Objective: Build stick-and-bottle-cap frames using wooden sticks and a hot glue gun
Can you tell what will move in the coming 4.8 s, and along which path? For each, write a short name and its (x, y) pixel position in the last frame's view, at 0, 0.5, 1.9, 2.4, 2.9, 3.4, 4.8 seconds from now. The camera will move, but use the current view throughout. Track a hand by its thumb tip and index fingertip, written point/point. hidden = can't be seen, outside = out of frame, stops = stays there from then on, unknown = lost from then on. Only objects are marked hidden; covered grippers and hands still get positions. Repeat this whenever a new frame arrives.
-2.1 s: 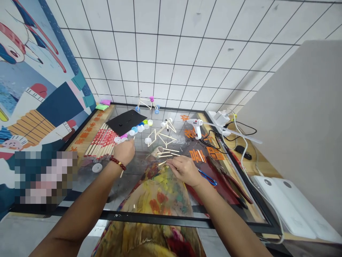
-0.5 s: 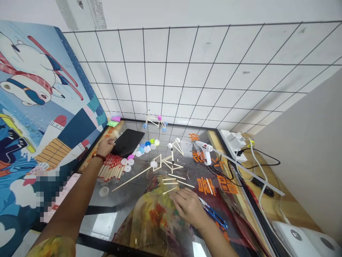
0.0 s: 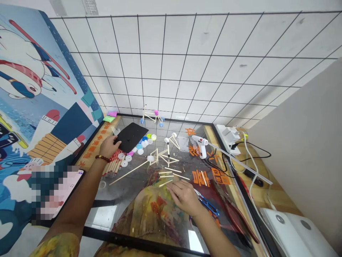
black sheet: (130, 136) (135, 134) (124, 133) (122, 138) (129, 136) stops
left hand: (120, 141)/(118, 137) (146, 147)/(144, 136) (104, 135)/(108, 133) (125, 152)/(127, 149) (131, 163)/(135, 156) (148, 132)/(150, 130) (131, 161)/(129, 161)

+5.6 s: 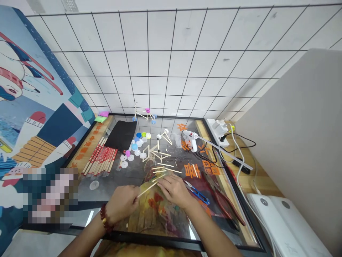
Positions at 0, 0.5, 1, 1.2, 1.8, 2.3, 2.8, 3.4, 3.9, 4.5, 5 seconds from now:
left hand: (135, 197)/(135, 201) (151, 156)/(150, 145) (154, 158)/(152, 136) (152, 157)/(152, 135) (149, 151)/(149, 134) (149, 151)/(149, 133) (149, 151)/(149, 134) (148, 150)/(148, 133) stops
right hand: (160, 184)/(157, 182) (175, 167)/(170, 166) (171, 142)/(173, 139) (167, 141)/(171, 138) (168, 139)/(170, 140) (169, 138)/(170, 140) (165, 142)/(171, 139) (167, 140)/(167, 141) (169, 138)/(169, 140) stops

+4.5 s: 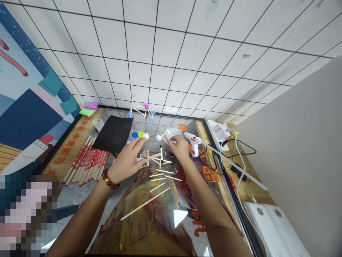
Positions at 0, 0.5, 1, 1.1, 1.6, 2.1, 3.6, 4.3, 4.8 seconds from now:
stick frame with two white caps: (165, 137) (166, 134) (179, 144) (178, 147) (165, 135) (159, 134) (161, 138) stops
left hand: (146, 157)/(148, 138) (146, 156)/(147, 138) (142, 162)/(142, 148) (143, 163)/(143, 151) (171, 246)/(186, 238) (166, 238)/(179, 231) (144, 192)/(150, 189) (116, 170)/(117, 164) (125, 176)/(125, 170)
right hand: (168, 140)/(169, 140) (169, 139)/(168, 140) (186, 153)/(184, 154) (186, 157)/(183, 158) (170, 141)/(169, 142) (163, 138)/(163, 139) (182, 172)/(179, 171) (154, 214)/(150, 213) (144, 207)/(143, 201)

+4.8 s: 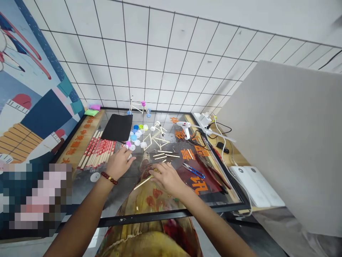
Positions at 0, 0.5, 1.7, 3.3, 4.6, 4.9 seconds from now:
long wooden stick: (150, 178) (154, 169) (152, 169) (162, 157) (154, 161) (155, 164)
left hand: (133, 157)/(132, 154) (135, 158)/(138, 157) (147, 167)/(147, 170) (149, 164)/(148, 171) (146, 163)/(149, 164) (147, 163)/(150, 165)
right hand: (153, 178)/(151, 174) (156, 170)/(157, 171) (157, 172)/(156, 170) (259, 227)/(263, 224) (159, 168)/(158, 164) (160, 165)/(161, 166)

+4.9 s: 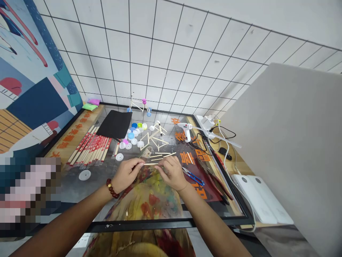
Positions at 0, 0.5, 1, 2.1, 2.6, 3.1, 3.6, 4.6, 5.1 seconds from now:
long wooden stick: (151, 164) (150, 164) (149, 164) (148, 164) (149, 163) (150, 170) (147, 173) stops
stick frame with one white cap: (152, 141) (152, 141) (152, 141) (152, 141) (152, 141) (152, 141) (152, 141) (149, 132) (145, 131)
left hand: (142, 163)/(145, 165) (143, 164)/(144, 163) (136, 157)/(136, 168) (136, 156)/(137, 165) (138, 157)/(139, 161) (140, 160)/(139, 159) (149, 146)/(143, 130) (148, 134)/(141, 128) (147, 133)/(139, 128)
right hand: (156, 166)/(157, 167) (156, 166)/(157, 167) (156, 168)/(155, 168) (156, 169)/(155, 168) (156, 168)/(156, 168) (153, 173)/(154, 171) (151, 169)/(148, 160) (156, 139)/(157, 132) (156, 134)/(156, 133)

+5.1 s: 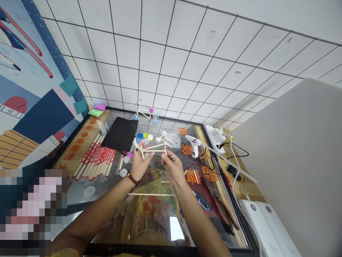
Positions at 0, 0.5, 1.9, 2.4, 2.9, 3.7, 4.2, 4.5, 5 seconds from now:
stick frame with one white cap: (151, 148) (154, 151) (148, 150) (151, 150) (153, 152) (144, 147) (154, 156) (157, 158) (154, 156)
left hand: (153, 152)/(145, 144) (158, 158)/(150, 145) (148, 146)/(153, 148) (149, 146)/(155, 144) (153, 148)/(160, 148) (140, 137)/(148, 141) (150, 143)/(161, 146) (153, 147)/(164, 150) (150, 144)/(160, 149)
right hand: (162, 155)/(163, 152) (166, 152)/(165, 153) (180, 192)/(177, 183) (174, 170)/(171, 171) (157, 165)/(150, 164) (243, 189)/(241, 191) (161, 162)/(158, 158) (157, 160)/(153, 159) (216, 175)/(215, 178)

